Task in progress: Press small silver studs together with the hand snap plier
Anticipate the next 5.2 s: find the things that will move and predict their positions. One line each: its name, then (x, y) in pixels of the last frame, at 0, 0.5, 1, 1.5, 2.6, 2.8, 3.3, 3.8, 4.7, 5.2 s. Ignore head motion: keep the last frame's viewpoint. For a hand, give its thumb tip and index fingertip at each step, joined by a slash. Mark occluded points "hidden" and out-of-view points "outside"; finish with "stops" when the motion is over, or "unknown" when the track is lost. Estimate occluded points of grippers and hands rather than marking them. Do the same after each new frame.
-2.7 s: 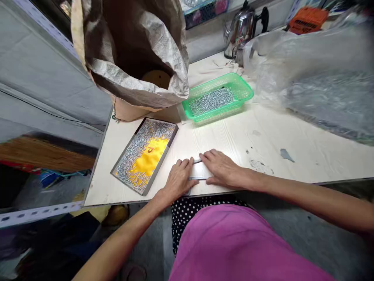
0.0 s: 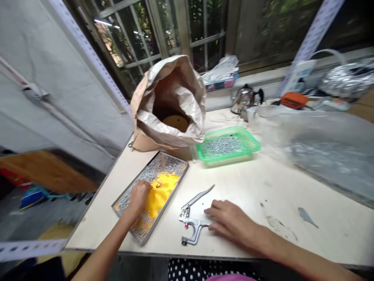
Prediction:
silver hand snap plier: (193, 219) (197, 216) (196, 217) (196, 216) (197, 222) (199, 224) (198, 223) (200, 223) (201, 225) (202, 226)
left hand: (149, 186)/(150, 190) (149, 182)/(149, 187) (187, 227)/(185, 232) (189, 230)/(185, 237) (198, 242)/(190, 246) stops
right hand: (210, 224)/(207, 219) (229, 232)/(218, 233) (219, 227)/(215, 228) (220, 225)/(216, 229) (206, 200)/(207, 198) (211, 229)/(204, 197) (217, 233)/(210, 204) (214, 210)/(211, 198) (215, 219)/(213, 204) (223, 239)/(210, 207)

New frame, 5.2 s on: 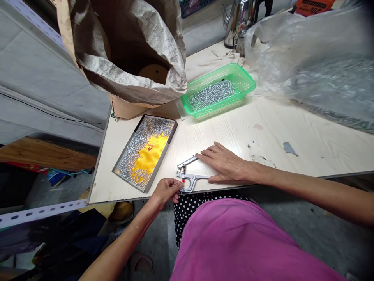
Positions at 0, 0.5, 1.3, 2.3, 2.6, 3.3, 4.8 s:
silver hand snap plier: (190, 173) (193, 173) (199, 164) (188, 162) (184, 178) (188, 173) (190, 170)
left hand: (188, 184)/(183, 187) (195, 182)/(192, 169) (202, 164)/(199, 162) (235, 218)/(233, 205) (147, 176)/(153, 171) (135, 164)/(138, 166) (187, 181)/(184, 186)
right hand: (208, 179)/(196, 158) (208, 176)/(195, 161) (204, 159)/(207, 159) (183, 186)/(186, 185) (165, 174)/(167, 176) (199, 156)/(198, 159) (205, 170)/(203, 173)

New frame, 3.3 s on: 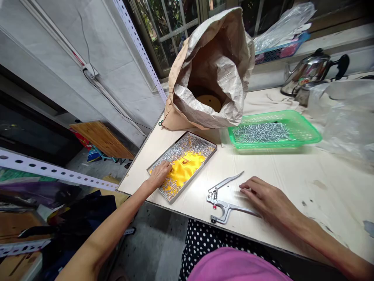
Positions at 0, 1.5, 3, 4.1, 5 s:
silver hand snap plier: (225, 201) (224, 198) (228, 200) (226, 189) (224, 194)
left hand: (170, 169)/(171, 172) (222, 210)/(214, 212) (227, 210)/(224, 202) (248, 218)/(249, 197) (221, 230)/(226, 227)
right hand: (244, 189)/(240, 191) (242, 207)/(239, 209) (242, 210)/(242, 196) (247, 197)/(245, 183) (210, 212)/(213, 212)

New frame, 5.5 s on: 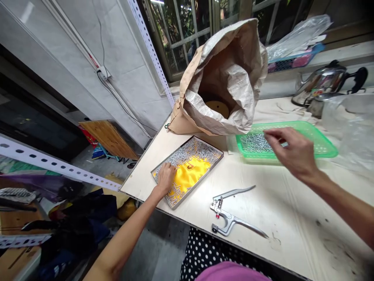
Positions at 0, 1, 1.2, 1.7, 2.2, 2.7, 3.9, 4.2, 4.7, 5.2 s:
silver hand snap plier: (229, 212) (230, 209) (231, 209) (231, 211) (232, 211) (232, 211) (247, 211) (247, 206) (228, 201) (228, 201)
left hand: (175, 170)/(175, 172) (224, 217)/(219, 218) (226, 220)/(219, 221) (224, 225)/(216, 227) (223, 224)/(217, 227) (228, 226)/(216, 227) (246, 218)/(245, 204) (245, 210)/(242, 202) (270, 254)/(265, 226) (273, 266)/(257, 233)
right hand: (267, 138)/(264, 134) (246, 223)/(246, 224) (246, 222)/(247, 225) (247, 222)/(247, 226) (253, 223)/(249, 228) (253, 232)/(246, 192) (256, 213)/(253, 211) (254, 206)/(252, 206) (249, 186)/(251, 186) (208, 213)/(212, 214)

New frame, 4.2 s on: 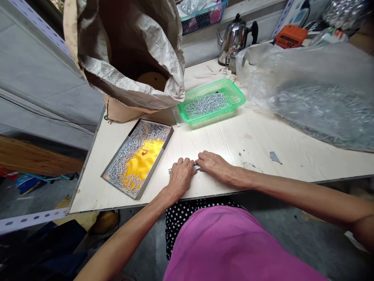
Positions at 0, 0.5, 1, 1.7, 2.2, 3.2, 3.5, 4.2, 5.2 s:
silver hand snap plier: (195, 167) (181, 170) (180, 171) (177, 178) (181, 173) (188, 172) (189, 175) (183, 177) (189, 174)
left hand: (195, 170)/(193, 165) (214, 193)/(209, 175) (217, 199)/(207, 183) (130, 162)/(132, 164) (159, 171)/(159, 174) unknown
right hand: (200, 165)/(200, 165) (195, 150)/(197, 149) (167, 189)/(170, 188) (190, 157)/(187, 157) (202, 176)/(199, 180) (202, 174)/(200, 176) (203, 180)/(192, 160) (197, 182)/(187, 158) (197, 169)/(196, 164)

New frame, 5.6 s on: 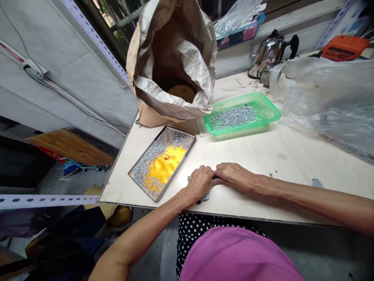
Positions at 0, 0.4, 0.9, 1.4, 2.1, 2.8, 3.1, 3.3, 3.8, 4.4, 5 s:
silver hand snap plier: (210, 182) (207, 184) (203, 186) (202, 186) (200, 185) (203, 186) stops
left hand: (222, 180)/(214, 179) (220, 186)/(211, 170) (185, 170)/(187, 170) (173, 154)/(175, 153) (173, 149)/(175, 153) (190, 191)/(188, 192) (196, 195)/(193, 197) (198, 194)/(194, 198) (199, 200)/(194, 204) stops
right hand: (213, 180)/(219, 179) (217, 188)/(211, 171) (218, 191)/(212, 185) (217, 193)/(209, 186) (197, 199)/(200, 199) (221, 118)/(218, 113) (222, 173)/(217, 169) (221, 196)/(216, 192) (228, 192)/(223, 195) (210, 167)/(211, 168) (216, 196)/(211, 172)

